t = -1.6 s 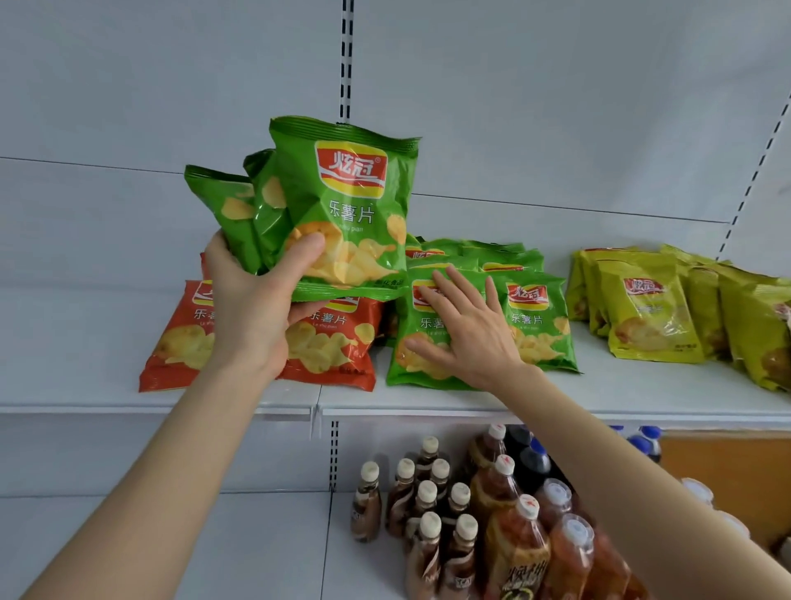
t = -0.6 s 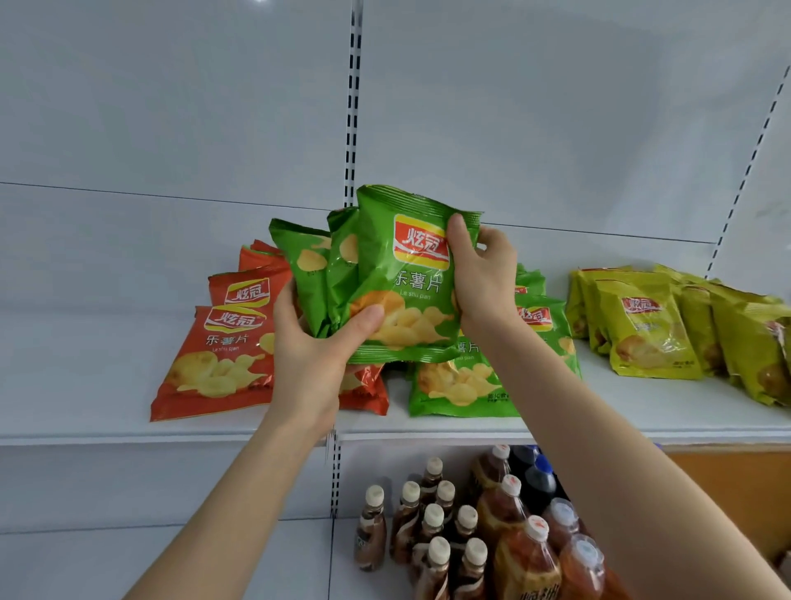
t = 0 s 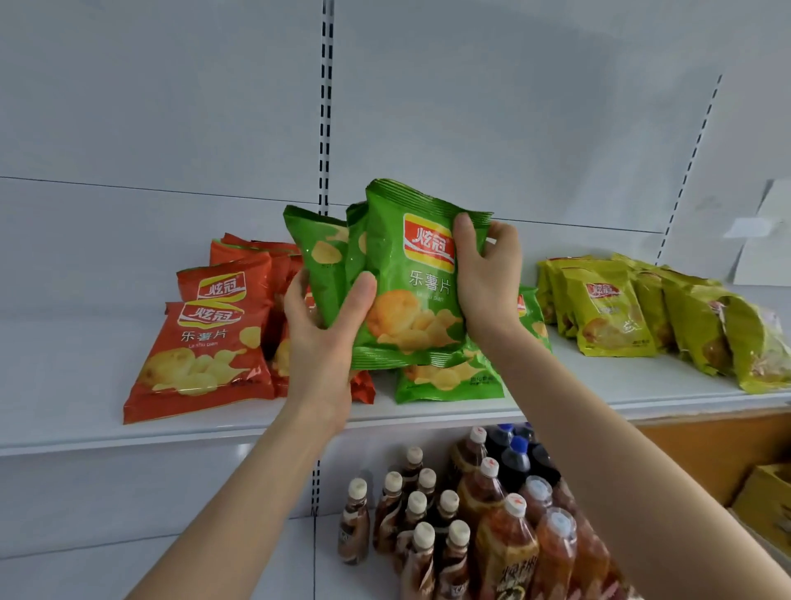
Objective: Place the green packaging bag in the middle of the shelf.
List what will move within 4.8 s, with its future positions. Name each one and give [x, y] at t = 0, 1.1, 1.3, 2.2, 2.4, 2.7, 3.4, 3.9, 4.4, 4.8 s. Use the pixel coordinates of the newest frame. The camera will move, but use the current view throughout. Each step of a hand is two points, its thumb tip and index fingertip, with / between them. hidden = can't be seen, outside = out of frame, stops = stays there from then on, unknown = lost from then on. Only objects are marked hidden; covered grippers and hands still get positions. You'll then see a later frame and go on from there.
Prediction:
green chip bag: [418, 278] [581, 335] [618, 365] stops
green chip bag: [357, 247] [466, 276] [495, 275] [560, 305] [571, 320] [582, 289] [584, 284] [587, 309] [554, 332] [547, 336]
green chip bag: [321, 257] [356, 264] [382, 262] [458, 255] [485, 242] [468, 239] [465, 227] [475, 236] [441, 253] [442, 264]
left hand: [385, 273]/[323, 252] [398, 292]/[359, 269] [420, 292]/[387, 266] [490, 300]/[440, 251] [512, 280]/[464, 237] [515, 263]/[442, 237] [501, 270]/[455, 238] [500, 265]/[450, 226] [458, 279]/[409, 246] [457, 289]/[412, 257]
right hand: [463, 210]/[473, 220] [560, 285]/[569, 282] [580, 271]/[582, 268] [553, 248]/[544, 213] [534, 259]/[514, 247] [573, 237]/[571, 242] [586, 261]/[591, 271] [573, 319]/[579, 281] [540, 344]/[555, 306] [532, 346]/[544, 306]

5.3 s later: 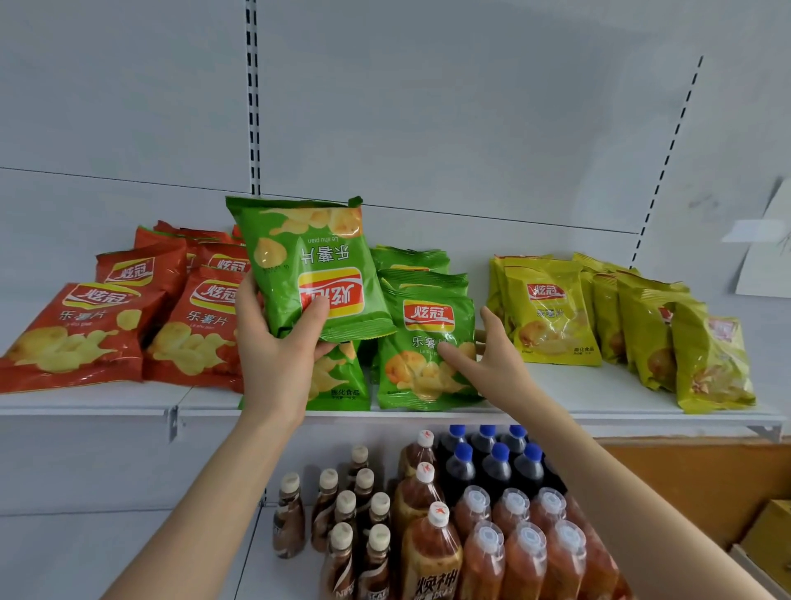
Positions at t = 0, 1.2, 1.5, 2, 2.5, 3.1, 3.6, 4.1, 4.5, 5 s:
green chip bag: [426, 350] [420, 328] [417, 329] [419, 330] [422, 332] [392, 293] stops
green chip bag: [309, 267] [314, 269] [299, 271] [308, 282] [316, 283] [391, 326] [350, 357] [213, 434] [337, 317] [428, 329]
left hand: [321, 297]/[278, 259] [322, 297]/[280, 261] [307, 299]/[263, 260] [314, 311]/[277, 273] [322, 311]/[284, 271] [361, 310]/[350, 266] [316, 330]/[290, 309] [216, 381]/[204, 348] [188, 336]/[203, 301] [340, 384]/[351, 345]
right hand: [436, 343]/[480, 300] [398, 335]/[447, 286] [401, 350]/[406, 342] [412, 376]/[413, 329] [413, 384]/[418, 328] [410, 248]/[418, 227] [405, 307]/[429, 295] [195, 470]/[272, 377] [326, 328]/[395, 298] [431, 337]/[481, 308]

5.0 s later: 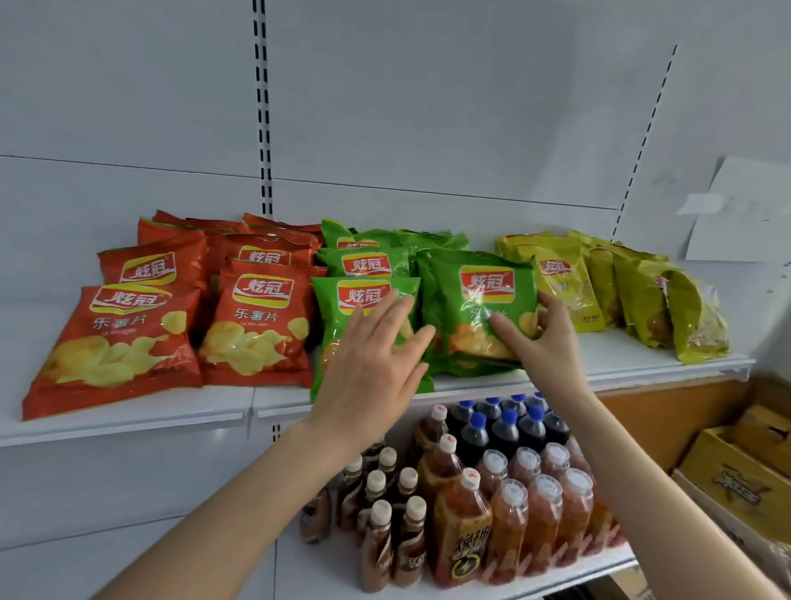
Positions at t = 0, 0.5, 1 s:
left hand: [414, 368]/[418, 330] [471, 369]/[476, 328] [471, 362]/[476, 325]
right hand: [490, 317]/[526, 286] [483, 333]/[513, 301] [471, 245]/[502, 226]

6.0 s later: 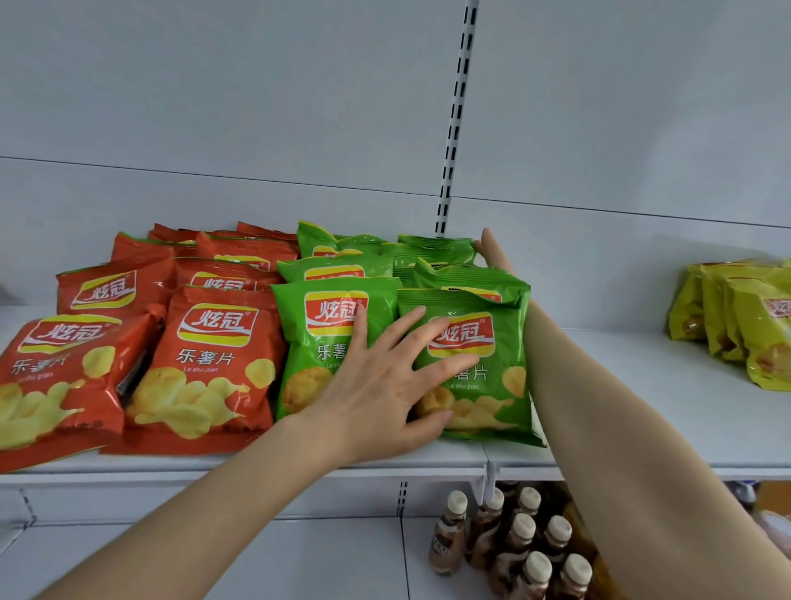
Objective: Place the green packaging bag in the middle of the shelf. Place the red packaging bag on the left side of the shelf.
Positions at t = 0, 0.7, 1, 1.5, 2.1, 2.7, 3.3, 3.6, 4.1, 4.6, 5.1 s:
green chip bag: [329, 346] [340, 374] [340, 374] [340, 374] [340, 374] [340, 374] hidden hidden hidden hidden hidden
rows of green chip bags: [383, 257] [379, 257] [364, 258] stops
left hand: [449, 402]/[467, 346] [470, 400]/[479, 338] [475, 402]/[477, 337] [487, 405]/[482, 352] [497, 435]/[490, 387] [389, 470]/[367, 459] outside outside outside outside outside
right hand: [477, 231]/[458, 249] [520, 229]/[479, 246] [508, 225]/[478, 240] [515, 235]/[501, 241] [499, 227]/[488, 231] [320, 206]/[314, 211] outside outside outside outside outside

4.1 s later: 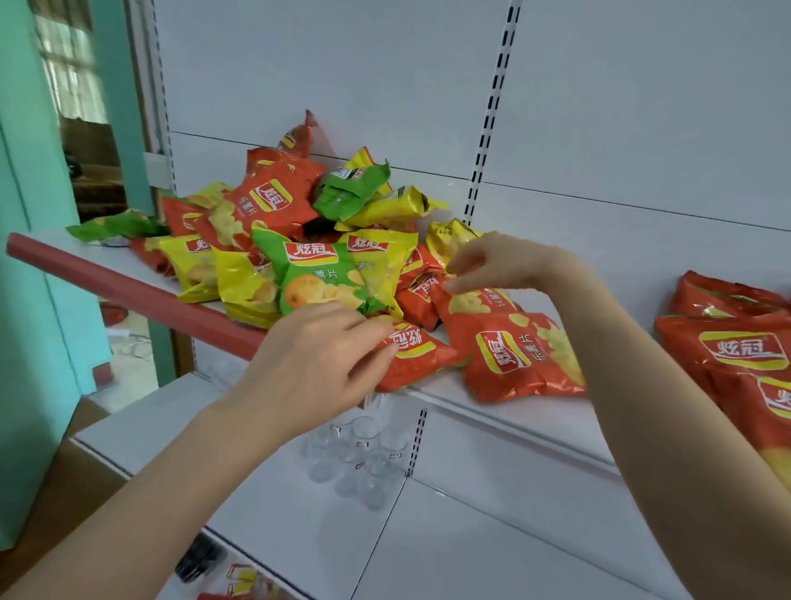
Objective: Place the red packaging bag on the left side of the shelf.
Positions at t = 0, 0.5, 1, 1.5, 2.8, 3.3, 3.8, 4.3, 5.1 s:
red chip bag: [517, 355] [530, 315] [464, 218] [413, 194] [359, 147] [410, 161] [401, 174] [374, 164] [379, 165]
red chip bag: [476, 301] [476, 301] [476, 301] [525, 280] [426, 184] [473, 193] [460, 181] [435, 164] [437, 185]
red chip bag: [414, 354] [414, 354] [414, 354] [414, 354] [505, 317] [496, 272] [488, 225] [475, 189] [525, 221]
left hand: [394, 339]/[382, 336] [443, 285]/[433, 230] [443, 205]/[434, 193] [404, 169]/[404, 155] [412, 184]/[378, 145] [461, 202]/[432, 157] [463, 225]/[431, 174] [440, 208]/[401, 161] [436, 206]/[407, 165]
right hand: [440, 288]/[443, 279] [509, 258]/[518, 254] [542, 181]/[525, 201] [529, 282]/[552, 256] [551, 304]/[535, 283] [544, 253]/[537, 220] [517, 194]/[547, 137] [527, 218]/[555, 201] [559, 231]/[600, 209]

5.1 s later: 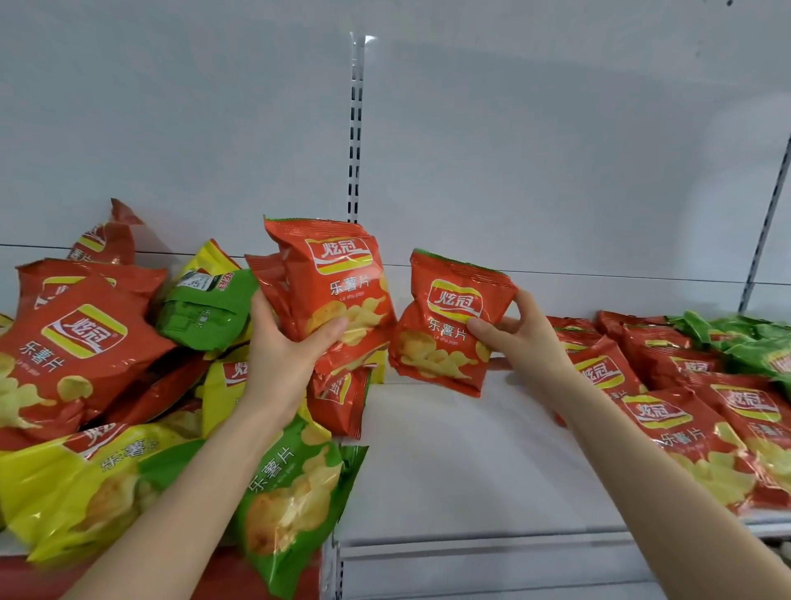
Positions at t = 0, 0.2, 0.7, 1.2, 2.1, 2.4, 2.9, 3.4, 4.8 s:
red chip bag: [271, 285] [272, 285] [285, 290] [302, 297] [369, 308] [406, 340] [388, 345] [395, 347] [505, 376]
red chip bag: [339, 291] [336, 287] [354, 296] [375, 303] [435, 312] [470, 309] [495, 354] [492, 371] [569, 393]
red chip bag: [450, 322] [466, 332] [480, 352] [479, 351] [540, 389] [540, 389] hidden hidden hidden
left hand: [349, 318]/[294, 271] [351, 314]/[296, 270] [358, 318]/[308, 273] [377, 329]/[327, 277] [438, 343]/[391, 287] [464, 342]/[415, 296] [382, 321]/[357, 299] [390, 326]/[365, 301] [501, 397]/[466, 350]
right hand: [465, 316]/[485, 287] [473, 321]/[490, 293] [495, 346]/[511, 326] [485, 335]/[487, 321] [472, 259]/[470, 256] [488, 272]/[514, 253] [518, 334]/[531, 304] [475, 344]/[485, 331] [537, 347]/[550, 309]

